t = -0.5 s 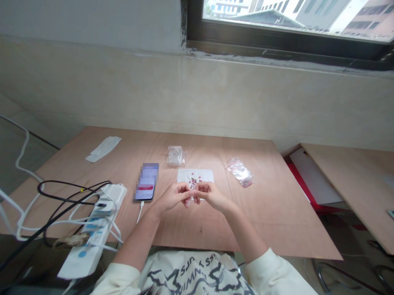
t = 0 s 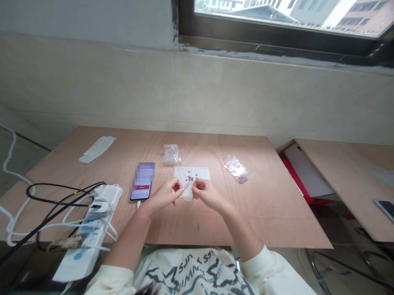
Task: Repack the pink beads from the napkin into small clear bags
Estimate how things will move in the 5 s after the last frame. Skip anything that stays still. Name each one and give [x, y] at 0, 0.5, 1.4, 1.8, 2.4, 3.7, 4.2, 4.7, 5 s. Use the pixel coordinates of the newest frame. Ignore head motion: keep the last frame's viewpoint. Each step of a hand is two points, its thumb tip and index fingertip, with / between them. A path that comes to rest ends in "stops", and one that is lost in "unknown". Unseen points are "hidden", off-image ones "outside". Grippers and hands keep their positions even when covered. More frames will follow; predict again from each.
small clear zip bag: [187, 192] [189, 188] [180, 181] [182, 181] [183, 180] [185, 180] [190, 192] stops
left hand: [186, 191]/[183, 190] [187, 194]/[193, 184] [176, 180]/[174, 183] [177, 180]/[176, 183] [177, 178]/[176, 177] [181, 178]/[180, 176] [183, 182]/[184, 181] [187, 179]/[187, 181] [189, 180]/[188, 182]
right hand: [192, 191]/[194, 194] [191, 196]/[186, 190] [189, 184]/[190, 185] [191, 185]/[193, 187] [192, 185]/[193, 187] [194, 181]/[194, 185] [197, 180]/[202, 174] [196, 179]/[197, 181] [194, 179]/[194, 182]

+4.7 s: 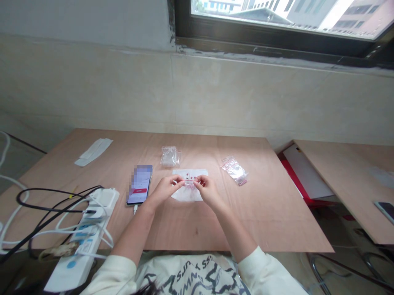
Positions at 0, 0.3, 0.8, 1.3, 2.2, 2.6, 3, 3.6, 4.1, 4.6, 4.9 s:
small clear zip bag: [187, 194] [186, 195] [188, 192] [185, 195] [168, 155] [169, 155] hidden hidden hidden hidden hidden
small clear zip bag: hidden hidden hidden hidden [235, 169] [235, 171] [195, 186] [187, 196] [185, 197] [188, 202] [188, 196]
left hand: [184, 182]/[184, 185] [186, 183]/[185, 186] [189, 185]/[190, 188] [182, 182]/[181, 186] [164, 153]/[160, 146] [163, 163]/[163, 157] [196, 183]/[193, 190] [190, 194]/[183, 197] [194, 196]/[188, 196] [191, 200]/[190, 199] [190, 197]/[190, 195]
right hand: [194, 182]/[195, 184] [191, 183]/[192, 185] [189, 185]/[194, 188] [192, 183]/[199, 187] [234, 176]/[235, 171] [238, 176]/[234, 175] [202, 190]/[196, 189] [189, 190]/[190, 199] [188, 189]/[187, 198] [189, 193]/[189, 200] [187, 189]/[190, 194]

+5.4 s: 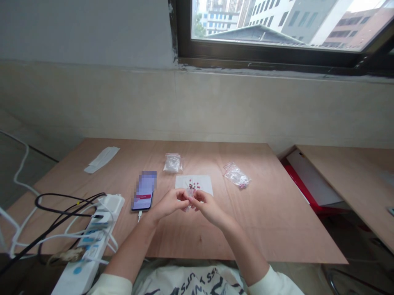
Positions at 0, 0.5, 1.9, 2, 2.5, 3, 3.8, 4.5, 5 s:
small clear zip bag: [190, 201] [189, 203] [188, 197] [184, 195] [181, 193] [183, 191] [187, 188] [187, 188] [193, 191]
left hand: [193, 202]/[189, 204] [190, 198]/[184, 200] [182, 192]/[182, 199] [178, 191]/[178, 196] [176, 189]/[176, 194] [177, 189]/[177, 190] [183, 182]/[183, 183] [180, 185]/[180, 187] [191, 181]/[191, 181]
right hand: [189, 197]/[194, 203] [192, 198]/[194, 204] [192, 193]/[193, 193] [194, 192]/[197, 192] [187, 195]/[189, 196] [192, 191]/[193, 195] [193, 189]/[194, 194] [196, 188]/[197, 191] [203, 188]/[198, 189]

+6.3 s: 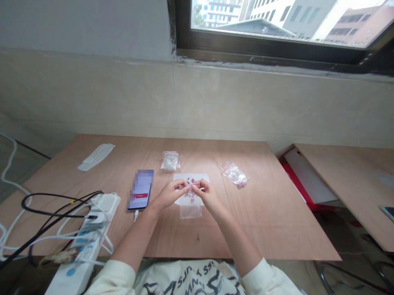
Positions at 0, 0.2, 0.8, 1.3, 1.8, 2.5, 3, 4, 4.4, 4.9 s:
small clear zip bag: [190, 204] [194, 199] [193, 200] [189, 187] [172, 158] [170, 159] hidden hidden hidden hidden
small clear zip bag: hidden hidden hidden hidden [233, 173] [207, 184] [186, 196] [186, 191] [187, 194] [185, 196]
left hand: [191, 187]/[191, 193] [193, 185]/[193, 190] [186, 186]/[186, 189] [185, 189]/[184, 182] [168, 160]/[166, 151] [196, 181]/[197, 182] [189, 198]/[183, 202] [186, 196]/[188, 190] [184, 197]/[190, 184] [181, 190]/[184, 187]
right hand: [192, 186]/[195, 190] [192, 184]/[197, 187] [197, 184]/[202, 189] [197, 180]/[196, 183] [237, 177]/[239, 173] [217, 184]/[214, 183] [187, 193]/[189, 199] [190, 194]/[193, 198] [191, 197]/[191, 199] [190, 198]/[185, 196]

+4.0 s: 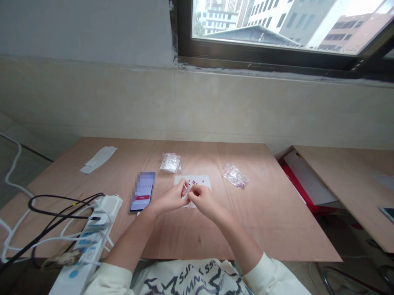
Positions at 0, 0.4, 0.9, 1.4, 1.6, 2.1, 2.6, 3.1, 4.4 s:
small clear zip bag: [188, 192] [189, 195] [187, 196] [181, 195] [180, 193] [182, 192] [183, 190] [181, 188] [180, 188]
left hand: [188, 197]/[189, 191] [186, 197]/[192, 185] [183, 190]/[185, 188] [176, 190]/[173, 189] stops
right hand: [192, 195]/[195, 199] [192, 198]/[192, 200] [192, 199]/[186, 197] [189, 196]/[190, 197] [186, 195]/[189, 198] [192, 195]/[194, 197] [204, 192]/[204, 192] [229, 194]/[230, 193] [203, 190]/[198, 189]

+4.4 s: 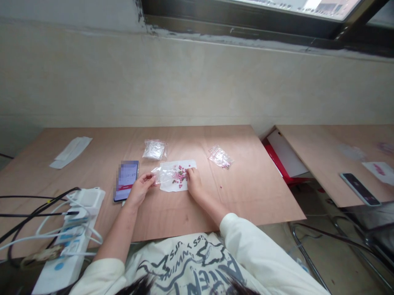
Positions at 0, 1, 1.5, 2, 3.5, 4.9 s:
small clear zip bag: [164, 175] [163, 174] [164, 177] [174, 173] [175, 181] [169, 172]
left hand: [157, 178]/[155, 176] [155, 178]/[154, 176] [156, 179]/[156, 178] [165, 180]/[163, 180] [173, 170]/[173, 173] [165, 167]/[163, 158]
right hand: [188, 174]/[184, 174] [191, 176]/[190, 176] [198, 176]/[194, 173] [183, 169]/[183, 173] [178, 170]/[181, 171] [180, 162]/[180, 163]

